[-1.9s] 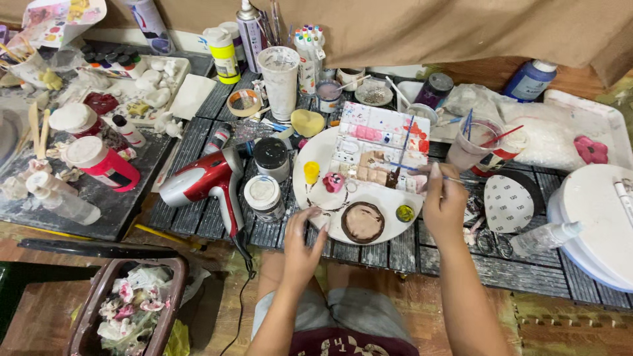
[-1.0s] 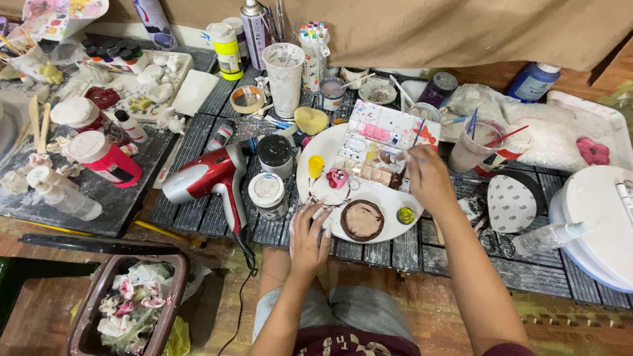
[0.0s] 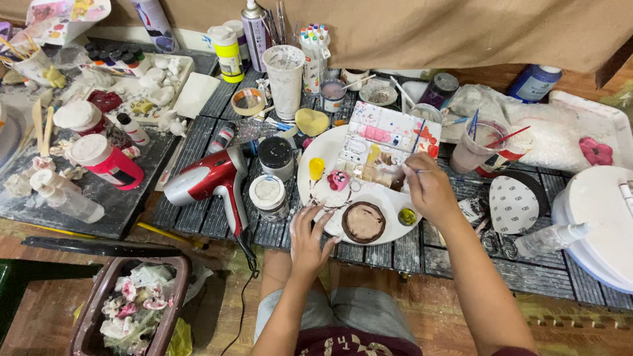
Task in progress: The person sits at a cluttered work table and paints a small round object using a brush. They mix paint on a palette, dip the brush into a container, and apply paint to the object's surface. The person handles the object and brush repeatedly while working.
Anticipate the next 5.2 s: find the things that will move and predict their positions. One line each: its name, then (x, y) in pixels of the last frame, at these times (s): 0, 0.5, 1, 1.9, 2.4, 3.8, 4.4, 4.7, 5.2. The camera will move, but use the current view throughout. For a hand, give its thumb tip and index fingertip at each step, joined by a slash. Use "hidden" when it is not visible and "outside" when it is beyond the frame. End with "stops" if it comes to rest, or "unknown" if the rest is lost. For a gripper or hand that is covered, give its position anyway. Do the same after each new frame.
round brown-rimmed dish: (363, 222) (363, 222) (359, 222) (360, 222) (359, 222) (342, 206) (318, 195) stops
blue paintbrush: (413, 170) (411, 165) (407, 159) (405, 158) (406, 163) (466, 184) (445, 183) (414, 161) (406, 141)
paint-stained white palette: (390, 149) (390, 149) (390, 149) (390, 149) (390, 149) (390, 149) (405, 157) stops
left hand: (338, 238)/(330, 212) (361, 250)/(333, 208) (370, 250)/(339, 199) (369, 247)/(340, 201) (369, 245)/(341, 201) (317, 203)/(335, 182) (294, 192)/(310, 171) (295, 193)/(310, 174) (294, 195)/(309, 176)
right hand: (404, 172)/(402, 171) (404, 165)/(402, 170) (403, 160)/(403, 164) (402, 159)/(400, 163) (400, 164)/(400, 164) (478, 181)/(479, 186) (446, 181)/(444, 180) (421, 156)/(421, 156) (405, 135)/(407, 136)

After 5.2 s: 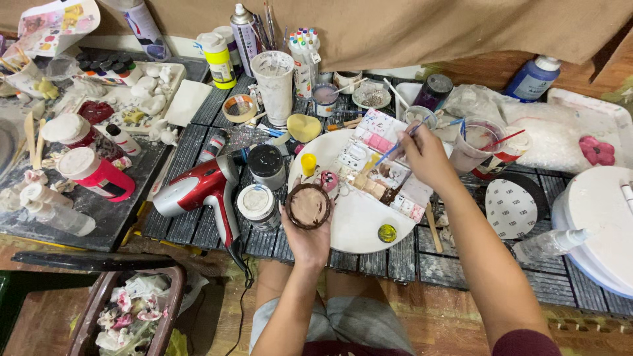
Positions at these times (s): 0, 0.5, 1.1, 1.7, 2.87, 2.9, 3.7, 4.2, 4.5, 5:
blue paintbrush: (398, 146) (404, 156) (406, 168) (404, 167) (414, 167) (412, 169) (398, 181) (393, 186) (396, 191) (398, 169)
right hand: (397, 140)/(399, 141) (407, 152)/(410, 156) (406, 165)/(407, 165) (404, 164)/(403, 163) (421, 161)/(419, 165) (421, 162)/(419, 166) (398, 180)/(399, 180) (390, 187)/(393, 187) (394, 192)/(393, 188) (405, 161)/(409, 167)

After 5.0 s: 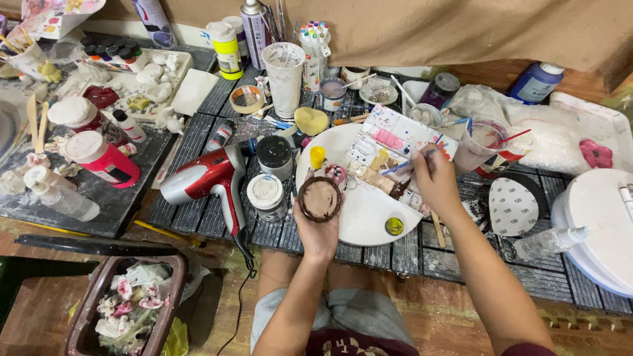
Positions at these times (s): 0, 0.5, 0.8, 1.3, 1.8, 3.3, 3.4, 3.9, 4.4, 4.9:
blue paintbrush: (408, 163) (408, 152) (417, 147) (411, 151) (425, 151) (407, 196) (412, 193) (444, 190) (454, 177) (440, 181)
right hand: (416, 155)/(419, 161) (413, 146)/(415, 150) (418, 144)/(420, 149) (416, 146)/(419, 150) (420, 152)/(422, 154) (404, 198)/(401, 192) (418, 193)/(412, 186) (454, 185)/(456, 189) (466, 171)/(463, 179) (438, 179)/(437, 183)

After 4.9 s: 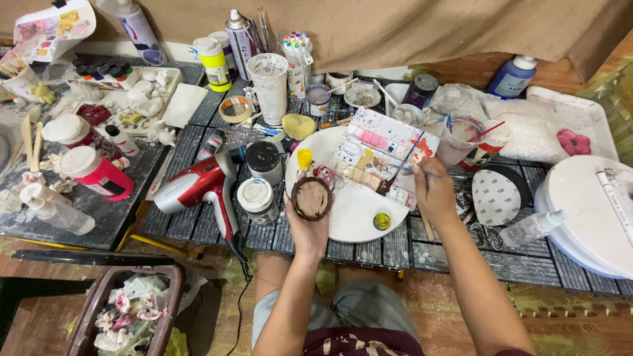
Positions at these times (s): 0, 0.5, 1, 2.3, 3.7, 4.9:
blue paintbrush: (417, 171) (423, 165) (393, 181) (410, 170) (413, 163) (409, 165)
right hand: (415, 169)/(416, 174) (440, 153)/(435, 166) (393, 181)/(395, 180) (409, 165)/(409, 173) (424, 163)/(422, 160) (415, 166)/(421, 168)

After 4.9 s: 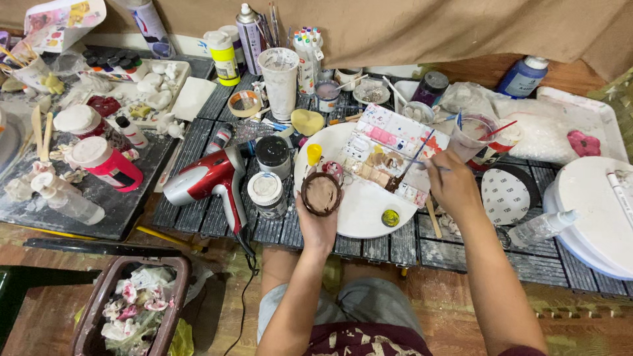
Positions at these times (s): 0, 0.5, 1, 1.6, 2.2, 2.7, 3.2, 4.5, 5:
blue paintbrush: (420, 162) (436, 161) (406, 149) (403, 149) (405, 155) (396, 176) (403, 138) (402, 153) (391, 173)
right hand: (427, 163)/(432, 165) (443, 154)/(437, 155) (412, 145)/(413, 146) (402, 147)/(405, 147) (405, 155)/(409, 159) (396, 172)/(395, 170) (407, 124)/(407, 134) (408, 146)/(407, 152) (387, 172)/(390, 172)

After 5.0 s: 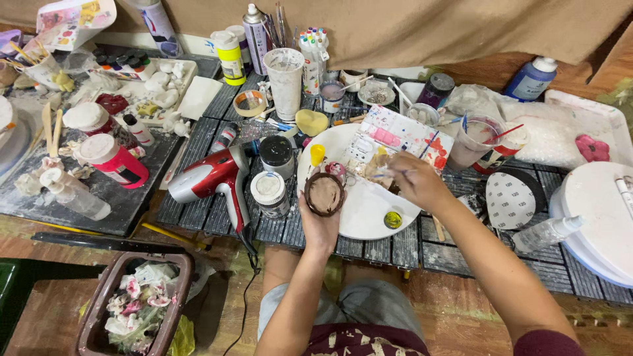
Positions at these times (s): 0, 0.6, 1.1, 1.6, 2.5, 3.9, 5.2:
round brown-rimmed dish: (324, 194) (324, 194) (323, 194) (323, 193) (347, 208) (353, 211) (354, 214)
blue paintbrush: (396, 174) (404, 162) (404, 156) (404, 157) (394, 249) (382, 240) (379, 238)
left hand: (301, 191)/(317, 170) (301, 190)/(317, 170) (301, 190)/(316, 170) (300, 191)/(316, 171) (321, 195)/(351, 180) (328, 198)/(355, 182) (328, 201)/(357, 186)
right hand: (392, 173)/(394, 173) (405, 158)/(405, 160) (400, 155)/(401, 160) (404, 153)/(404, 154) (391, 257)/(393, 252) (388, 263)/(391, 256) (390, 258)/(393, 251)

